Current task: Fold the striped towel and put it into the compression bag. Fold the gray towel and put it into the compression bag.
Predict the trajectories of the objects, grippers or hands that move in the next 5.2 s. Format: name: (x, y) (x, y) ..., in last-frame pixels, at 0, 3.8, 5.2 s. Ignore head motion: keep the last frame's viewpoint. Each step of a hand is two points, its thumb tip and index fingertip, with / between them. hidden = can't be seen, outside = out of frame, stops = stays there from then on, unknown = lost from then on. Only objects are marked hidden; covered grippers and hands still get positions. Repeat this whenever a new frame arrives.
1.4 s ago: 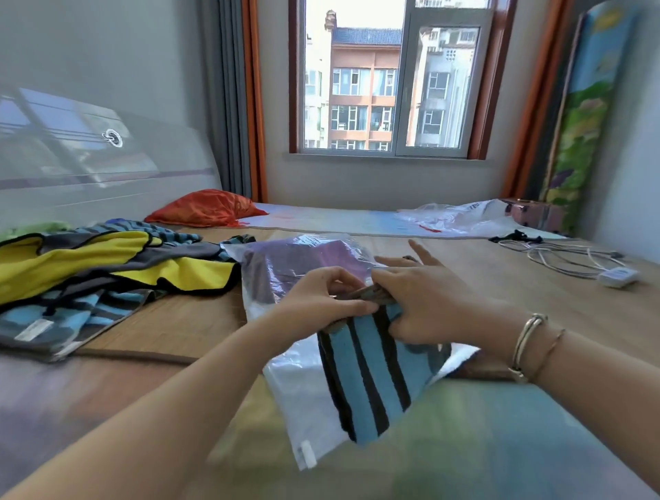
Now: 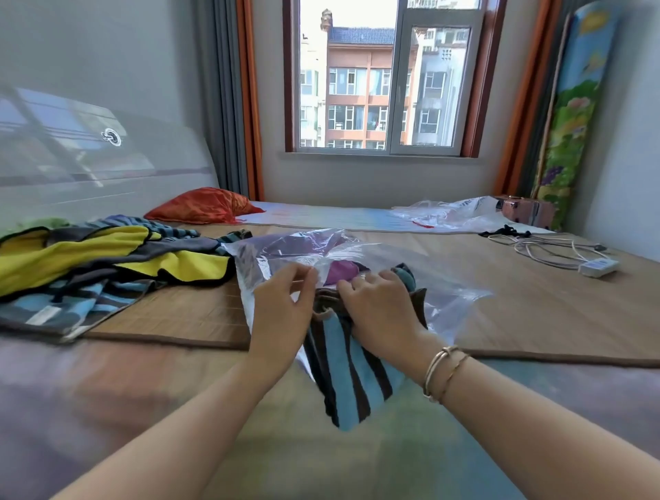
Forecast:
blue and dark striped towel: (356, 356) (290, 255) (300, 253)
clear plastic compression bag: (361, 273) (327, 288) (331, 279)
striped towel with white label: (67, 309) (67, 309) (80, 306)
left hand: (312, 268)/(317, 275) (276, 263)/(272, 278) (62, 333)/(65, 328)
right hand: (364, 322)/(357, 309) (283, 263)/(288, 242) (118, 307)/(113, 297)

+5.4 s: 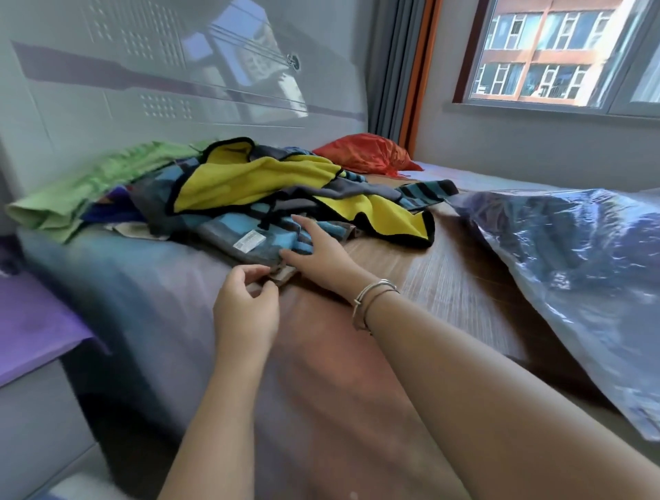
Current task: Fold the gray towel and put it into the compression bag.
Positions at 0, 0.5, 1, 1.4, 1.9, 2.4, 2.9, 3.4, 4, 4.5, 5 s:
gray and yellow towel: (379, 216) (379, 216) (379, 216) (379, 216) (432, 242) (405, 216) (582, 236) (610, 297) (591, 310) outside outside
striped towel with white label: (266, 239) (333, 268) (366, 288) (378, 289) (420, 337) (420, 333) (474, 365) hidden hidden hidden hidden
left hand: (265, 278)/(268, 264) (291, 286)/(290, 263) (297, 293)/(306, 273) (330, 294)/(324, 273) (362, 325)/(336, 306) (461, 317)/(444, 283) (497, 310)/(445, 272) outside outside outside outside
right hand: (278, 252)/(289, 221) (370, 278)/(372, 274) (360, 244)/(363, 220) (431, 250)/(400, 247) (490, 271)/(468, 267) (462, 199)/(446, 200) outside outside outside unknown

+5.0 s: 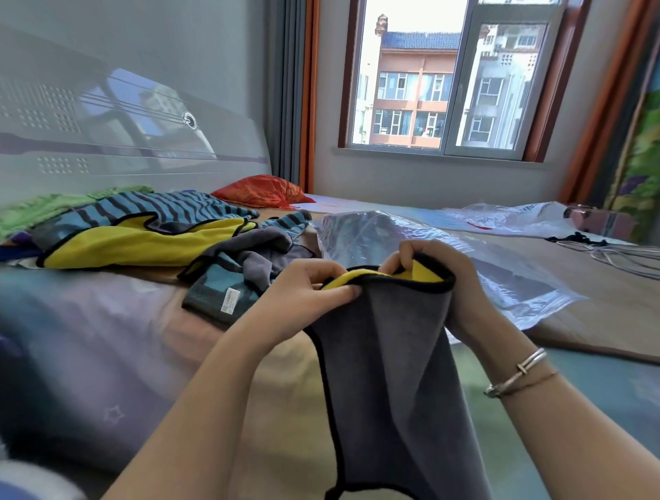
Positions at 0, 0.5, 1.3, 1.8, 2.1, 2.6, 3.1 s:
gray and yellow towel: (392, 371) (313, 349) (344, 335) (326, 345) (382, 316) (380, 308) (381, 329)
left hand: (362, 288)/(355, 297) (315, 282)/(314, 292) (314, 255)/(310, 248) (286, 221)/(300, 222) (340, 250)/(361, 264) (331, 277)/(329, 240) (340, 296)/(336, 276)
right hand: (409, 253)/(411, 274) (386, 318)/(398, 311) (420, 263)/(427, 258) (357, 332)/(342, 322) (416, 248)/(405, 246) (437, 247)/(456, 236) (445, 295)/(438, 295)

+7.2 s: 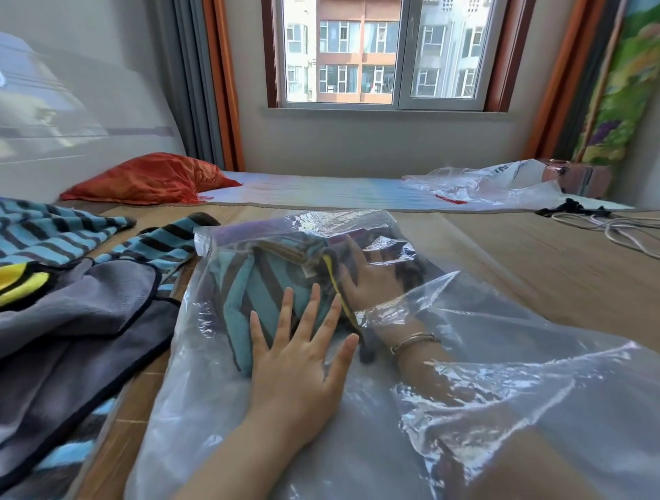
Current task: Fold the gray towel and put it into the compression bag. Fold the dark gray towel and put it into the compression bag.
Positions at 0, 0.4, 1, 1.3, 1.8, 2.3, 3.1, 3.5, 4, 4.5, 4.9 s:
clear plastic compression bag: (376, 356) (393, 362) hidden hidden hidden hidden hidden hidden hidden hidden hidden
dark gray and blue towel: (72, 320) (72, 320) (72, 320) (72, 320) (72, 320) (141, 330) (229, 288) (248, 449) outside outside outside
striped towel with white label: (62, 448) (62, 448) (62, 448) (62, 448) (62, 448) outside outside stops
left hand: (351, 342)/(344, 290) (355, 338)/(344, 291) (335, 366)/(322, 319) outside/(225, 444) outside outside unknown
right hand: (334, 264)/(347, 236) (342, 292)/(354, 265) (463, 452)/(478, 437) outside outside outside unknown

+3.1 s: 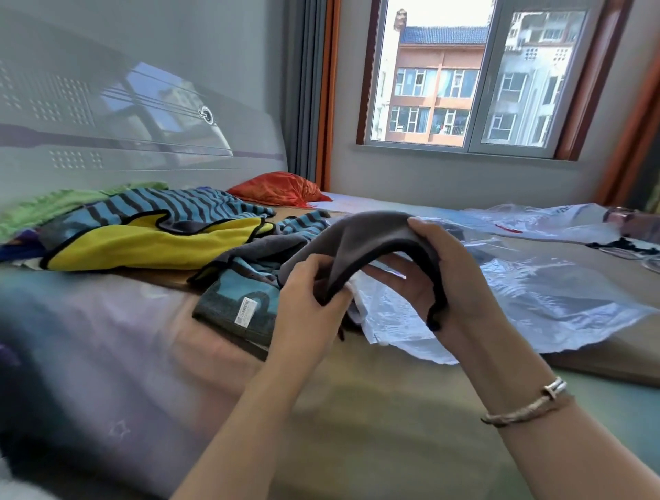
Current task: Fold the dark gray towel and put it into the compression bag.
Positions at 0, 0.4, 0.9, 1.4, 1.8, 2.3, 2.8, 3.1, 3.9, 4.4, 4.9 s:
dark gray and blue towel: (366, 239) (372, 316) (389, 408) (381, 394) (420, 396) (386, 401) (371, 393) (386, 398) (385, 401) (380, 379) (447, 401)
left hand: (350, 280)/(345, 274) (415, 282)/(416, 292) (431, 315)/(416, 336) (400, 297)/(370, 318) (359, 320)/(348, 334) (436, 312)/(431, 308) (396, 277)/(399, 275) (398, 292)/(418, 292) (405, 280)/(423, 275) (391, 258)/(410, 252) (410, 282)/(418, 316)
right hand: (402, 223)/(393, 224) (492, 222)/(487, 232) (457, 307)/(458, 298) (467, 330)/(510, 321) (508, 300)/(524, 319) (450, 312)/(428, 276) (453, 323)/(437, 311) (430, 286)/(459, 310) (434, 286)/(442, 309) (452, 304)/(469, 261) (476, 277)/(462, 281)

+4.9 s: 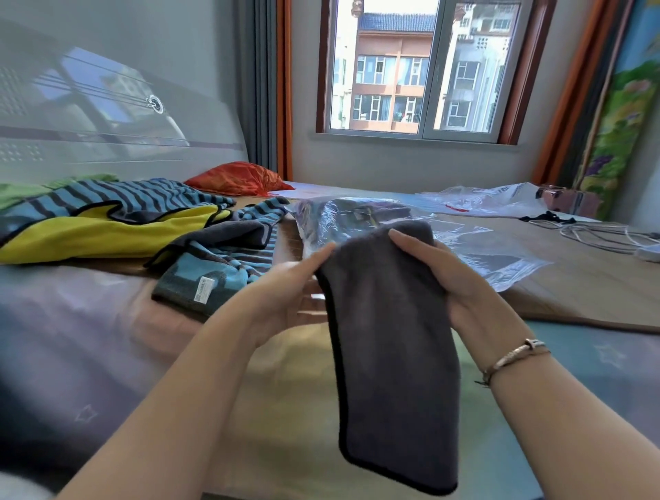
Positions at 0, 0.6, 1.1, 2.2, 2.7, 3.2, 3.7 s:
clear plastic compression bag: (443, 247) (443, 247) (443, 247) (443, 247) (443, 247) (408, 248) (437, 234)
dark gray and blue towel: (394, 356) (326, 315) (333, 325) (378, 287) (430, 312) (449, 300) (423, 266)
left hand: (337, 244)/(348, 273) (317, 244)/(304, 229) (304, 230)/(319, 222) (378, 222)/(372, 211) (422, 237)/(409, 240) (362, 263)/(358, 267) (366, 230)/(362, 240)
right hand: (388, 235)/(380, 240) (385, 277)/(379, 277) (373, 287)/(371, 231) (431, 231)/(428, 220) (464, 275)/(458, 258) (482, 268)/(466, 258) (385, 264)/(375, 239)

